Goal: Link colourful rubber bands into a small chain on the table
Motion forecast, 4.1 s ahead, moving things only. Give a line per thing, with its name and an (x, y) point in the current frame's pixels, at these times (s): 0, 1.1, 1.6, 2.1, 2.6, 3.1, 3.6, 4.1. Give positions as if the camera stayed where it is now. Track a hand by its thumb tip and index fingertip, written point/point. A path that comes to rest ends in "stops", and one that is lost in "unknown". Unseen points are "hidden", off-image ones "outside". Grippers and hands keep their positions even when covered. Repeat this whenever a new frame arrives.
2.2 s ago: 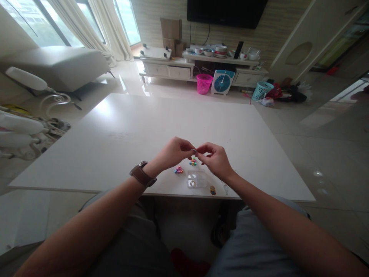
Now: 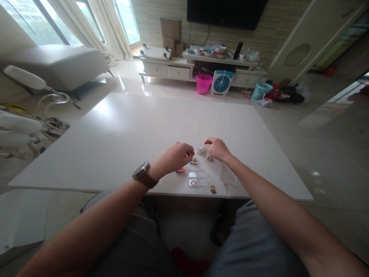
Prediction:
small metal ring: (194, 182) hidden hidden hidden (192, 180) (194, 171) (201, 151) (206, 149)
left hand: (191, 156)/(195, 160) (183, 184)/(190, 182) (184, 184)/(190, 183) (184, 184)/(189, 183) (185, 184)/(188, 183) (187, 175)/(190, 173) (198, 158)/(195, 157) (195, 159)/(195, 158)
right hand: (207, 146)/(204, 145) (195, 180)/(193, 181) (201, 188)/(194, 185) (199, 185)/(195, 185) (199, 185)/(196, 186) (196, 177)/(197, 177) (200, 153)/(203, 154) (206, 150)/(206, 148)

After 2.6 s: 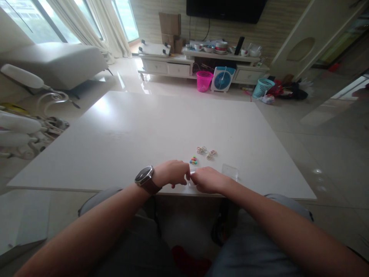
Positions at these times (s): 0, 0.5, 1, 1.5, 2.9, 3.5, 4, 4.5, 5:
small metal ring: (192, 179) (194, 171) (201, 150) (206, 148) (205, 152) stops
left hand: (185, 183)/(189, 183) (187, 174)/(190, 173) (198, 157)/(195, 156) (195, 159)/(195, 157) (192, 177)/(190, 180) (179, 170)/(177, 176) (175, 164)/(179, 163) (175, 164)/(180, 164) (180, 166)/(182, 165)
right hand: (199, 185)/(196, 186) (196, 177)/(197, 177) (201, 152)/(203, 153) (207, 148)/(206, 147) (208, 182)/(206, 180) (207, 188)/(203, 184) (209, 191)/(205, 186) (210, 193)/(205, 187) (209, 194)/(203, 188)

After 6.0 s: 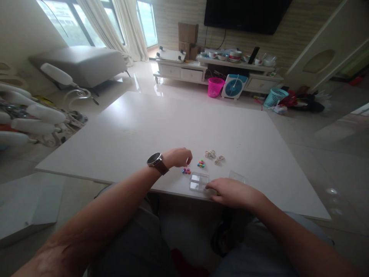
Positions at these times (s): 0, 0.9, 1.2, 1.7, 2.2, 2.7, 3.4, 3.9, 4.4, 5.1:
small coral pink rubber band: (189, 162) (198, 168) (200, 169) (202, 175) (202, 177) (204, 178) stops
left hand: (186, 164)/(188, 166) (197, 170)/(199, 174) (197, 170)/(201, 174) (192, 170)/(196, 170) (192, 169)/(195, 172) (192, 170)/(195, 172) (192, 169)/(196, 172) (192, 169)/(195, 172) (183, 164)/(187, 164) (184, 166)/(186, 167)
right hand: (213, 199)/(207, 193) (201, 175)/(201, 174) (202, 173)/(203, 174) (204, 177)/(205, 180) (203, 176)/(205, 178) (206, 178)/(206, 181) (207, 179)/(205, 181) (210, 179)/(208, 182) (209, 175)/(211, 178) (210, 176)/(212, 178)

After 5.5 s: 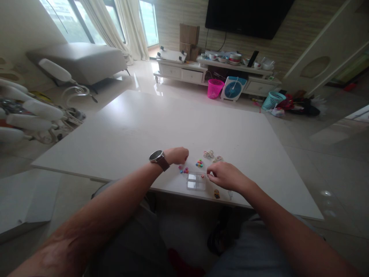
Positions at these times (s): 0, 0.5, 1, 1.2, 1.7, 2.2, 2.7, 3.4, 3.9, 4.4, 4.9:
small bright pink rubber band: (182, 168) (182, 166) (190, 166) (196, 168) (199, 170) (201, 175) (201, 177) (204, 179) stops
small magenta rubber band: (187, 171) (187, 171) (187, 171) (187, 171) (187, 171) (187, 171) (187, 171) (187, 171) (187, 171) (191, 167) (194, 164)
left hand: (182, 162)/(184, 164) (177, 169)/(180, 168) (188, 169)/(193, 166) (193, 171)/(199, 169) (195, 172)/(201, 168) (189, 168)/(193, 169) (190, 167)/(193, 170) (190, 170)/(192, 172) (187, 170)/(188, 167) (186, 172)/(190, 172) (190, 167)/(193, 169)
right hand: (208, 176)/(210, 178) (207, 176)/(210, 179) (206, 174)/(206, 173) (202, 173)/(199, 172) (202, 173)/(200, 174) (205, 178)/(203, 180) (203, 179)/(201, 180) (207, 180)/(205, 181) (208, 179)/(206, 182) (207, 180)/(208, 182) (210, 174)/(209, 177)

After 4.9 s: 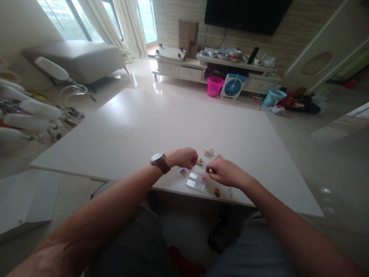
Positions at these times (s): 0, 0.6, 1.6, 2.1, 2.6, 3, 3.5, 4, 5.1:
small magenta rubber band: (194, 162) (203, 174) (201, 178) stops
left hand: (190, 166)/(193, 168) (201, 177)/(203, 178) (193, 169)/(196, 172) stops
right hand: (210, 173)/(209, 176) (212, 172)/(213, 176) (202, 180)/(204, 181) (205, 180)/(205, 183) (203, 180)/(206, 184) (202, 180)/(206, 183) (202, 180)/(204, 183) (201, 179)/(204, 182) (203, 179)/(201, 180)

